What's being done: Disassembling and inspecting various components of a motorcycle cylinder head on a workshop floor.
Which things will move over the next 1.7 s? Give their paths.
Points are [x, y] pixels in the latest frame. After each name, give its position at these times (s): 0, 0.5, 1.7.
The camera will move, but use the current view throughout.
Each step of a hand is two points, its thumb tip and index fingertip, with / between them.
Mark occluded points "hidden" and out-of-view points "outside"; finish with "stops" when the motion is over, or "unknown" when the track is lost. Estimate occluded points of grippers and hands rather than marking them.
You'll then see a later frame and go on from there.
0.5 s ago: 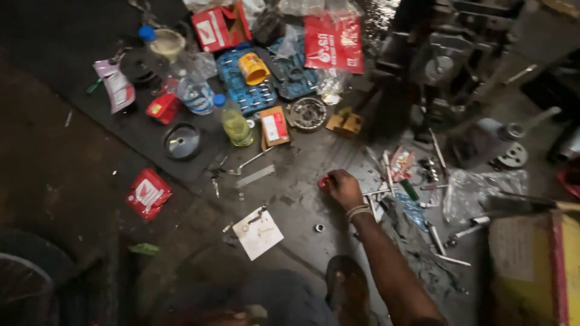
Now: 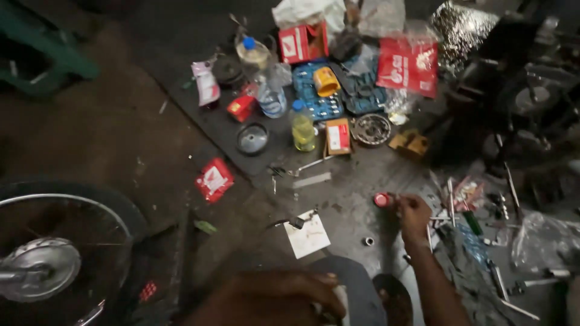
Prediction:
metal motorcycle cylinder head: [337, 306] outside outside
small dark metal pin: [393, 200] [426, 230] hidden
right hand: [397, 198]/[398, 197] [436, 243]/[434, 238] outside

